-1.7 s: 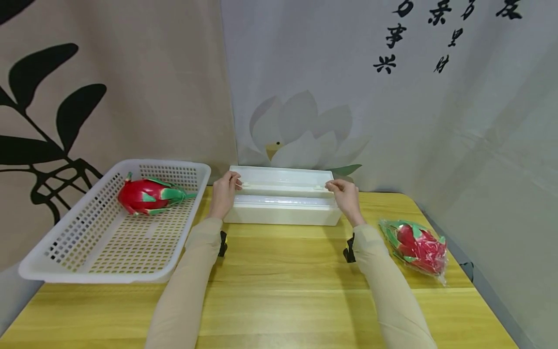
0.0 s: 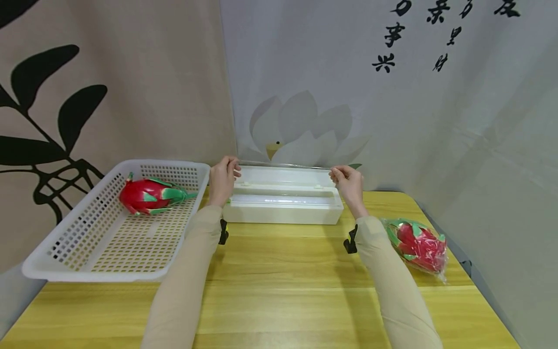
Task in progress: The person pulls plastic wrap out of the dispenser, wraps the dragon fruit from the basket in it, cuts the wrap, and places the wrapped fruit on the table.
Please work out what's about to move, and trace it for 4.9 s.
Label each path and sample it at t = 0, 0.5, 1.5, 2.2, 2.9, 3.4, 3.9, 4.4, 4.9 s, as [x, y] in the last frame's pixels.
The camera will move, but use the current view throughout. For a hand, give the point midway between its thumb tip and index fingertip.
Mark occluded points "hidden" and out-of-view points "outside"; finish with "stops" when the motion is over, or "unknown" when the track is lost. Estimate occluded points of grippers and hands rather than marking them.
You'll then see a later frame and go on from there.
clear plastic wrap sheet: [284, 182] [285, 180] [285, 175] [287, 172] [287, 169] [287, 166] [288, 163] [288, 160] [289, 158]
left hand: [233, 161] [233, 157] [232, 149] [231, 142] [231, 135] [230, 130] [229, 125] [228, 121] [227, 115]
right hand: [327, 169] [328, 165] [331, 156] [335, 150] [337, 145] [339, 140] [341, 136] [343, 130] [344, 125]

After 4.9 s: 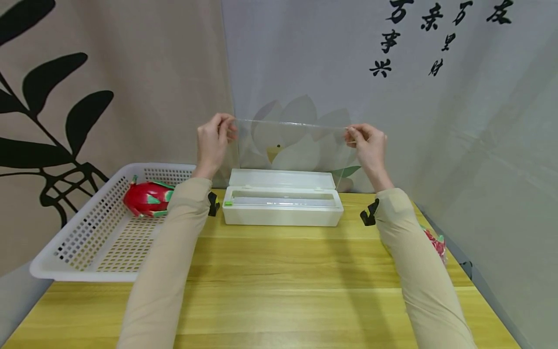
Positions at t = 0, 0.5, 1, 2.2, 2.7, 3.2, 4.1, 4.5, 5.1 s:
clear plastic wrap sheet: [289, 160] [288, 158] [288, 155] [290, 150] [290, 147] [290, 146] [291, 141] [292, 139] [292, 136]
left hand: [228, 119] [228, 115] [226, 110] [224, 99] [223, 94] [222, 90] [221, 81] [220, 77] [217, 72]
right hand: [342, 129] [344, 124] [345, 121] [351, 108] [354, 106] [356, 101] [362, 92] [364, 89] [368, 83]

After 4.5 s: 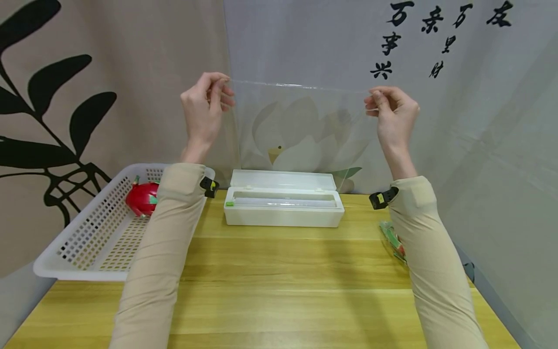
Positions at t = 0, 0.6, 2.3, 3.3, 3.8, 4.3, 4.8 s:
clear plastic wrap sheet: [293, 140] [294, 137] [293, 249] [287, 278] stops
left hand: [223, 79] [220, 74] [206, 296] unknown
right hand: [365, 90] [368, 85] [393, 287] outside outside [367, 347] [337, 323]

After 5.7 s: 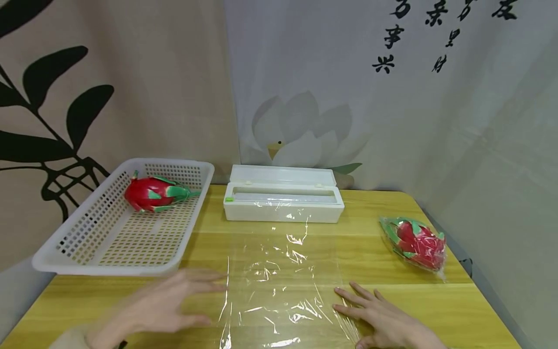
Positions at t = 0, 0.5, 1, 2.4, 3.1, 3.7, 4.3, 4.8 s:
red dragon fruit with green tips: [156, 193] [156, 193] [159, 194] [160, 182] [198, 182] [249, 211] [284, 256] [289, 277]
left hand: [215, 301] [162, 184] [153, 194] [159, 186] [195, 186] [245, 216] [280, 260] [289, 280]

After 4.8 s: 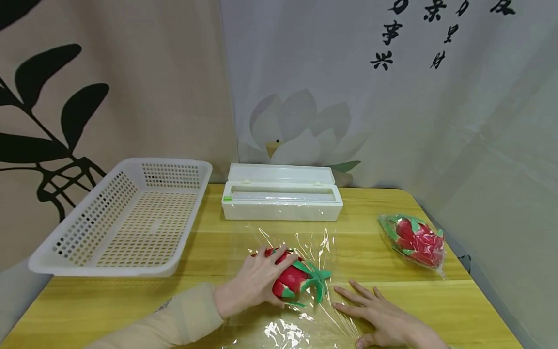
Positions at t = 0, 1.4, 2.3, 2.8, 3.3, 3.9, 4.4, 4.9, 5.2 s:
clear plastic wrap sheet: [282, 274] [282, 274] [285, 270] [284, 258] [285, 255] [285, 255] [284, 255] [284, 243] [285, 237]
red dragon fruit with green tips: [288, 276] [281, 268] [281, 268] [281, 268] [281, 268] [284, 268] [282, 266] [283, 252] [285, 243]
left hand: [288, 279] [242, 325] [236, 335] [237, 296] [245, 268] [252, 264] [259, 265] [266, 249] [267, 236]

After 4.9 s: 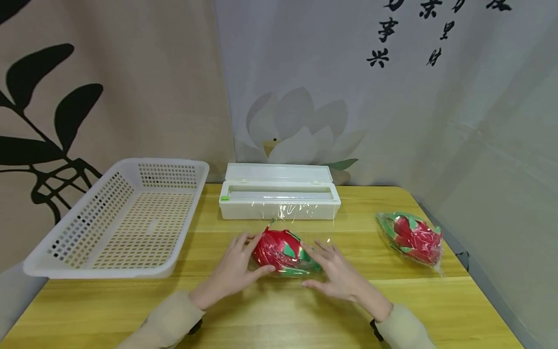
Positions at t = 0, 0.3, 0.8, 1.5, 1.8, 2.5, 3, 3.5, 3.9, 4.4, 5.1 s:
red dragon fruit with green tips: [282, 251] [283, 242] [283, 237] stops
left hand: [264, 248] [265, 235] [266, 231] [251, 217] [229, 197] stops
right hand: [296, 262] [295, 249] [294, 239] [294, 223] [282, 211] [236, 200] [224, 206] [221, 207] [223, 205] [227, 205] [243, 206]

